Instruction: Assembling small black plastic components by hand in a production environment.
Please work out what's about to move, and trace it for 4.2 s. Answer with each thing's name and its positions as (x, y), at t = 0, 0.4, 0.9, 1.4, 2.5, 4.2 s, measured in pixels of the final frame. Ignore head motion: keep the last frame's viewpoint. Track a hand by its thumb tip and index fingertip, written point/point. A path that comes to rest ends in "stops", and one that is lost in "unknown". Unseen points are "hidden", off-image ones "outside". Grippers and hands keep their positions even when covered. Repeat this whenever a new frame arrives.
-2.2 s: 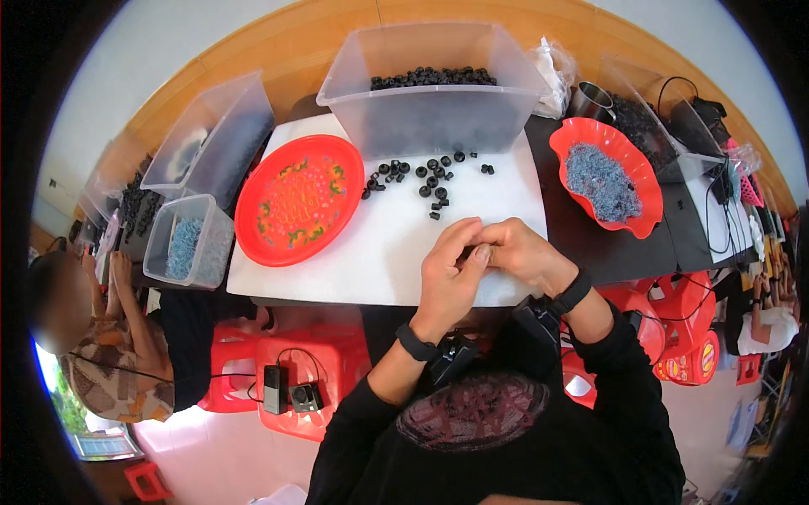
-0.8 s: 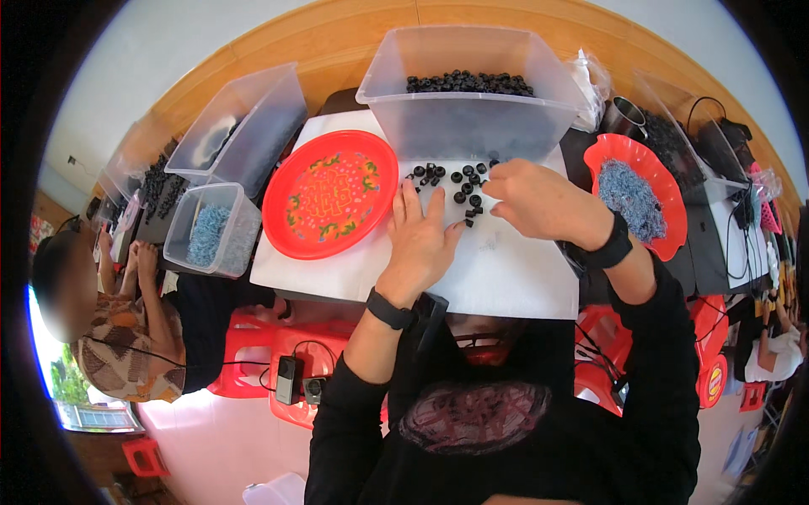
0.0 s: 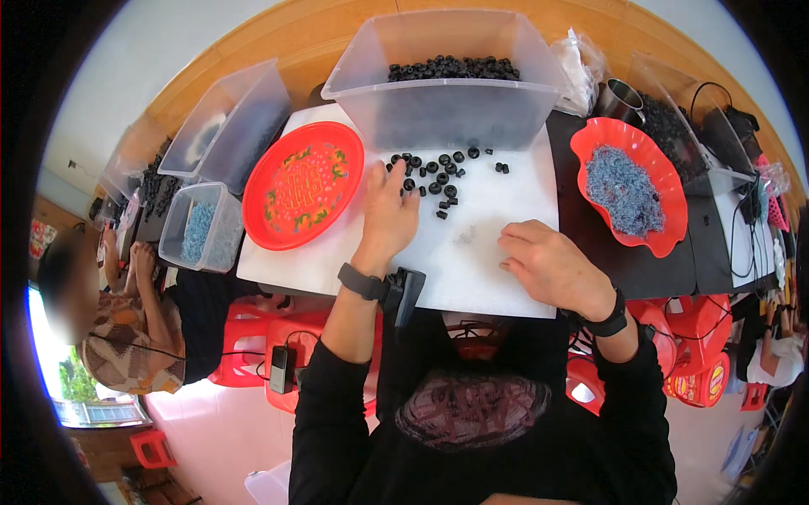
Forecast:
round black plastic housing: (435, 188) (435, 188) (435, 188) (425, 226) (431, 265) (375, 259)
left hand: (410, 191)/(399, 164) (446, 224)/(445, 194) (425, 240)/(433, 218) (431, 229)/(436, 215) (446, 267)/(446, 242) (394, 257)/(390, 242)
right hand: (510, 268)/(513, 256) (512, 274)/(512, 261) (503, 239)/(510, 232) (494, 240)/(489, 233) (497, 249)/(502, 244) (451, 247)/(454, 243)

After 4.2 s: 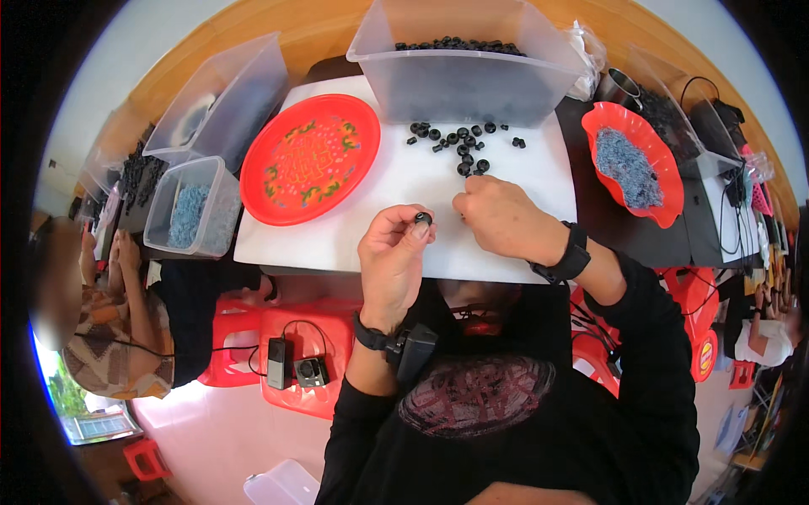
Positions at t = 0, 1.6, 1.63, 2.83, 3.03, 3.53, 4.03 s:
round black plastic housing: (422, 220) (497, 229) (497, 228) (504, 242) (498, 237) (500, 242) hidden
small black plastic plunger: hidden (516, 224) (517, 223) (516, 241) (509, 235) (512, 241) hidden
left hand: (421, 227)/(416, 211) (490, 235)/(495, 220) (489, 235)/(495, 220) (495, 246)/(500, 231) (493, 243)/(498, 229) (494, 243)/(502, 230) (520, 234)/(525, 215)
right hand: (471, 220)/(474, 216) (519, 231)/(516, 222) (519, 231)/(516, 221) (523, 244)/(517, 241) (521, 235)/(515, 232) (510, 242)/(491, 232) (515, 246)/(496, 241)

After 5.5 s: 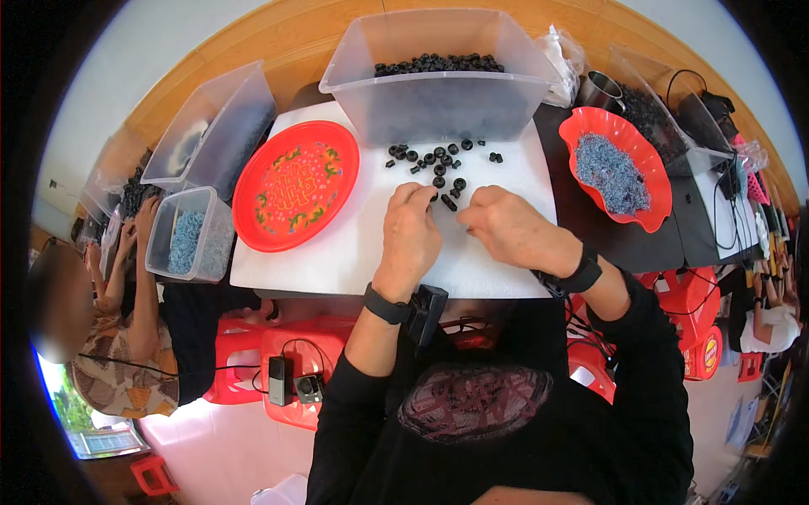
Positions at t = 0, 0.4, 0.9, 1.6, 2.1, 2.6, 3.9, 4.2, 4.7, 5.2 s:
round black plastic housing: (434, 197) (436, 208) (440, 225) (469, 256) (471, 260) (436, 240) (474, 249) stops
small black plastic plunger: (453, 207) (453, 207) (453, 207) (453, 207) (453, 207) (452, 204) (483, 245) stops
left hand: (426, 207)/(434, 191) (430, 214)/(440, 198) (431, 223)/(435, 215) (462, 263)/(464, 242) (461, 266)/(469, 247) (428, 246)/(434, 226) (464, 251)/(470, 236) (465, 251)/(472, 234) (468, 254)/(472, 234) (472, 252)/(474, 237)
right hand: (478, 229)/(467, 224) (472, 232)/(468, 232) (497, 220)/(497, 217) (486, 259)/(481, 250) (477, 267)/(481, 252) (463, 209)/(463, 203) (491, 243)/(484, 238) (492, 244)/(486, 240) (498, 248)/(497, 239) (501, 246)/(497, 236)

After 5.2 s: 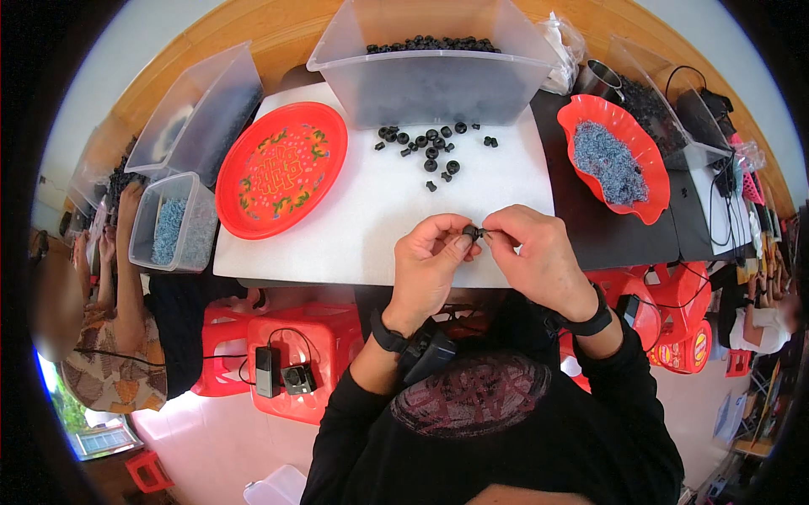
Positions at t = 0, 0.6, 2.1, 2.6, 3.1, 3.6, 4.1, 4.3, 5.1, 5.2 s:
small black plastic plunger: (480, 232) (484, 244) (480, 245) (484, 238) (489, 230) (479, 217) (479, 217) (481, 214) (484, 221) (484, 222)
left hand: (465, 239)/(467, 223) (470, 253)/(472, 239) (468, 249)/(470, 232) (498, 233)/(500, 215) (469, 233)/(471, 205) (467, 224)/(471, 207) (472, 229)/(474, 219) (468, 230)/(470, 213) stops
right hand: (496, 233)/(492, 223) (496, 246)/(491, 238) (480, 248)/(455, 235) (482, 247)/(466, 250) (494, 227)/(467, 217) (484, 209)/(473, 207) (484, 216)/(478, 212) (488, 215)/(481, 209) (495, 224)/(492, 215) (496, 223)/(494, 215)

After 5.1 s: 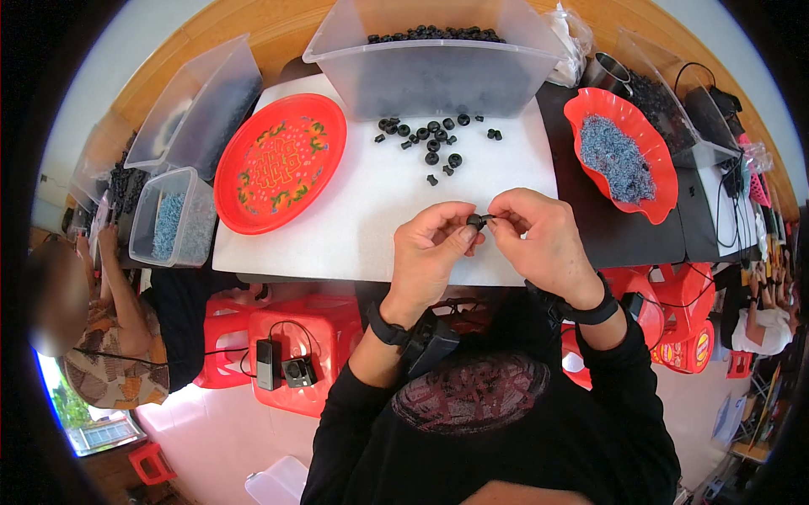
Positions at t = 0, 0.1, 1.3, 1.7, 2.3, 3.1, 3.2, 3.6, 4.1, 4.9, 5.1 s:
round black plastic housing: (475, 221) (475, 221) (477, 238) (494, 205) (517, 159) hidden hidden hidden hidden hidden hidden
small black plastic plunger: (487, 217) (486, 219) (486, 239) hidden hidden hidden hidden hidden hidden hidden hidden
round black plastic housing: (431, 158) (431, 158) (431, 158) (431, 158) (431, 158) (431, 158) (431, 158) (429, 159) (429, 203) (425, 220) (434, 223)
left hand: (469, 229)/(472, 209) (468, 228)/(471, 210) (474, 243)/(476, 230) (491, 236)/(496, 211) (447, 215)/(445, 199) (424, 202)/(418, 184) (423, 204)/(417, 186) (420, 204)/(414, 191) (433, 210)/(430, 190) (423, 223)/(423, 205) (432, 225)/(431, 205)
right hand: (498, 220)/(495, 211) (499, 219)/(497, 211) (488, 240)/(467, 232) (482, 249)/(462, 244) (524, 167)/(513, 147) (482, 147)/(474, 143) (472, 154)/(466, 151) (439, 161)/(440, 160) (440, 205)/(435, 201) (476, 214)/(476, 211) (483, 225)/(485, 215)

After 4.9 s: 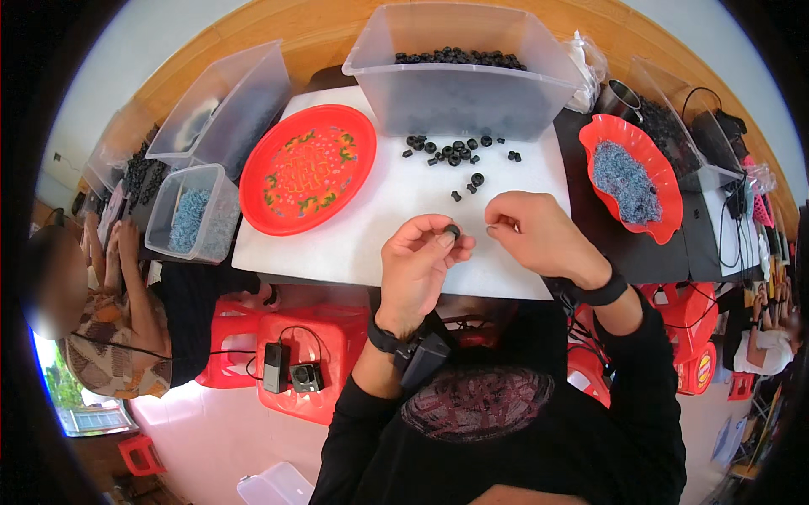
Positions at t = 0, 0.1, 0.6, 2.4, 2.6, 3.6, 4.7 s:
round black plastic housing: (451, 232) (460, 235) (492, 251) (488, 243) (496, 247) (492, 248) (493, 254)
small black plastic plunger: (456, 196) (456, 196) (456, 196) (500, 243) (506, 248) (506, 245) (498, 253)
left hand: (448, 235)/(449, 218) (456, 237)/(457, 218) (491, 260)/(483, 232) (477, 252)/(481, 232) (485, 255)/(489, 235) (480, 256)/(483, 236) (484, 259)/(490, 248)
right hand: (497, 230)/(497, 227) (505, 239)/(506, 231) (508, 247)/(502, 237) (506, 250)/(502, 239) (510, 252)/(509, 244) (516, 249)/(511, 238) (508, 259)/(505, 251)

